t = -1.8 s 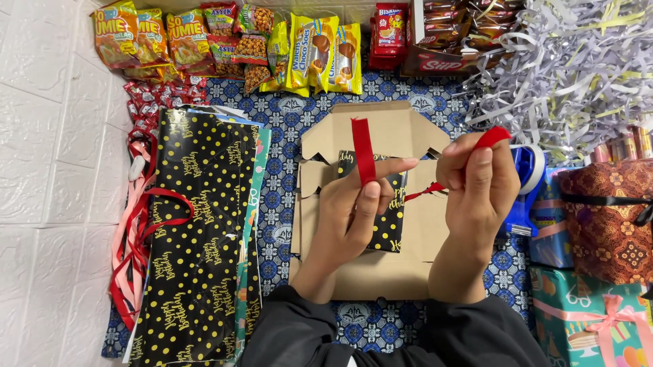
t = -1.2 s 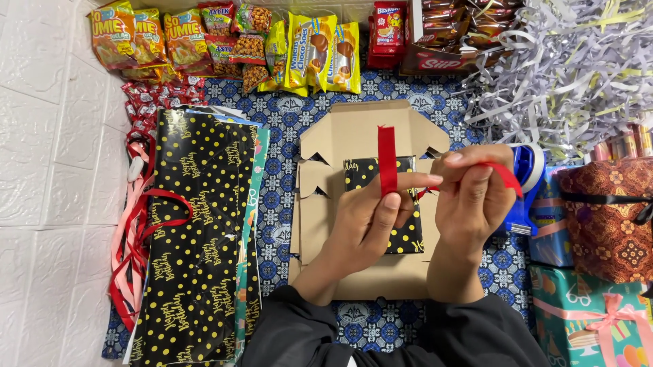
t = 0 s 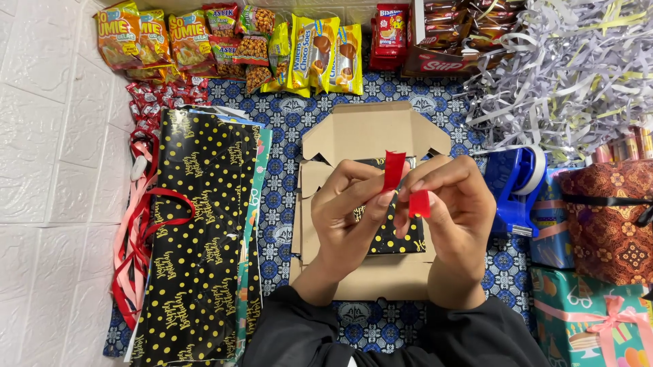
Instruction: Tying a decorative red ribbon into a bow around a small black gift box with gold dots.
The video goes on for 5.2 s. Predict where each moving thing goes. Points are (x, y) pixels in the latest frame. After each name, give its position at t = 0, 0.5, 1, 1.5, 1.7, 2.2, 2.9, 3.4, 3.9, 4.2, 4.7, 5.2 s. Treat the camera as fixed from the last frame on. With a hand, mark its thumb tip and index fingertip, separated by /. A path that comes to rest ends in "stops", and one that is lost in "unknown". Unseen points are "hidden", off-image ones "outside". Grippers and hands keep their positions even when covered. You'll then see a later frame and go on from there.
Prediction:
red satin ribbon: (406, 194) (418, 191) (411, 203) (394, 208) (393, 205) (393, 205) (385, 202) (406, 212) (415, 197) (417, 192) (421, 184) (410, 170)
left hand: (385, 189)/(396, 176) (401, 193)/(412, 172) (411, 204)/(420, 184) (399, 208)/(387, 192) (393, 204)/(386, 196) (387, 207)/(396, 196) (381, 202)/(388, 191) (397, 210)/(413, 203) (405, 198)/(419, 195) (404, 200)/(416, 193) (393, 191)/(405, 184) (359, 179)/(362, 174)
right hand: (423, 196)/(419, 189) (426, 186)/(433, 159) (420, 192)/(420, 184) (397, 208)/(404, 196) (403, 201)/(408, 196) (399, 208)/(406, 200) (398, 208)/(395, 211) (432, 194)/(419, 189) (435, 188)/(428, 183) (449, 197)/(427, 178) (479, 185)/(457, 164) (523, 153)/(495, 145)

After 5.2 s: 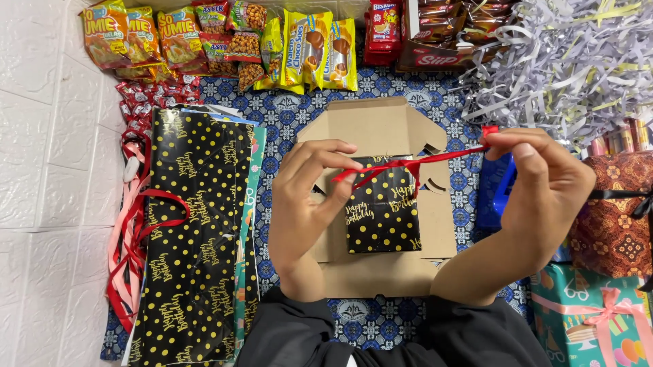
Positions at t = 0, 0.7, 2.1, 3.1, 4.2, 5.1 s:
red satin ribbon: (406, 164) (377, 187) stops
left hand: (353, 175)/(358, 170) (263, 181)/(261, 185) (305, 178)/(295, 162) (364, 194)/(359, 194) (372, 188)/(374, 192) (372, 195)/(373, 195)
right hand: (520, 145)/(491, 138) (574, 159)/(544, 156) (526, 162)/(515, 144) (410, 182)/(409, 180) (391, 189)/(394, 194) (387, 193)/(390, 191)

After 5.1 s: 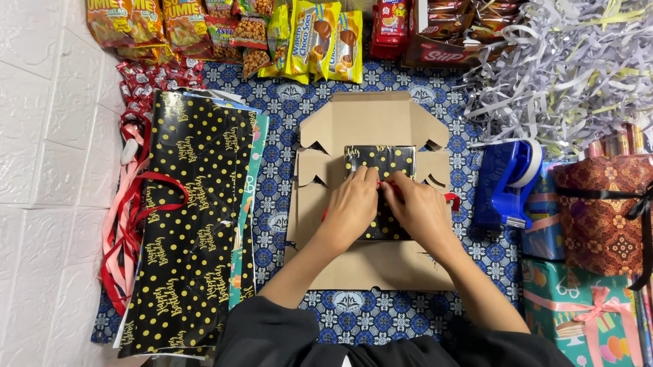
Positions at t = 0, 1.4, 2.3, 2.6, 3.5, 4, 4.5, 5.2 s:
left hand: (372, 189)/(373, 189) (374, 190)/(360, 197) (377, 190)/(371, 193) (376, 190)/(371, 192) (373, 190)/(366, 194) (375, 192)/(367, 193) (373, 192)/(363, 197) (374, 190)/(362, 195)
right hand: (387, 188)/(390, 186) (389, 194)/(397, 206) (389, 193)/(393, 195) (389, 195)/(390, 194) (390, 191)/(397, 195) (389, 194)/(392, 195) (391, 196)/(396, 197) (384, 206)/(378, 206)

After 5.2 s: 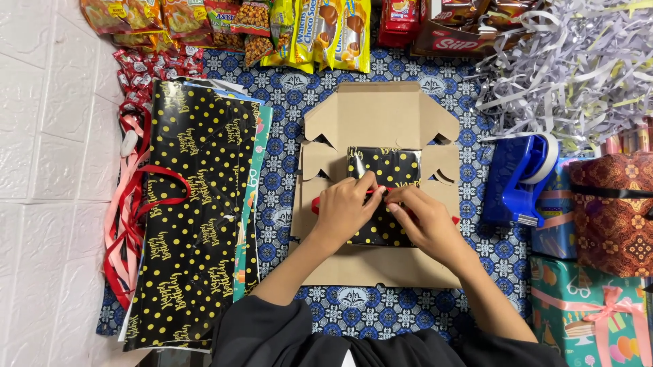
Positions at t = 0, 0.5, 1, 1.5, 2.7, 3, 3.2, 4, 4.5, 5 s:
left hand: (381, 188)/(369, 193) (374, 192)/(366, 196) (361, 172)/(374, 182) (374, 186)/(385, 186) (380, 189)/(377, 188) (385, 191)/(380, 188) (390, 200)/(384, 187) (372, 180)/(373, 181) (372, 181)/(373, 181) (379, 187)/(379, 188)
right hand: (391, 205)/(386, 204) (386, 207)/(385, 204) (396, 197)/(387, 197) (401, 196)/(383, 190) (385, 194)/(380, 184) (390, 198)/(387, 192) (392, 195)/(387, 190) (388, 191)/(384, 185) (382, 196)/(378, 193) (386, 192)/(385, 181)

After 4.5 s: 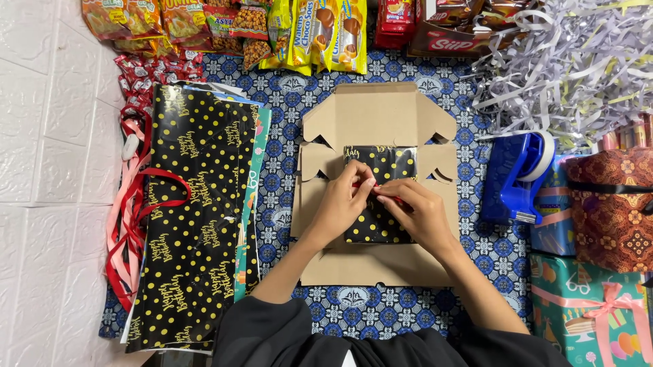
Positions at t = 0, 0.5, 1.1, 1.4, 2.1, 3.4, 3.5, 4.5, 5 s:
left hand: (370, 180)/(371, 180) (377, 186)/(377, 186) (379, 187)/(378, 187) (374, 182)/(374, 182) (358, 182)/(360, 185) (372, 222)/(375, 219) (373, 227)/(376, 226) (369, 188)/(365, 187) (357, 184)/(342, 175)
right hand: (380, 194)/(376, 192) (384, 190)/(383, 180) (386, 193)/(384, 185) (402, 180)/(396, 178) (404, 178)/(405, 181) (389, 232)/(379, 228) (393, 227)/(384, 227) (387, 238)/(387, 230) (414, 217)/(417, 225)

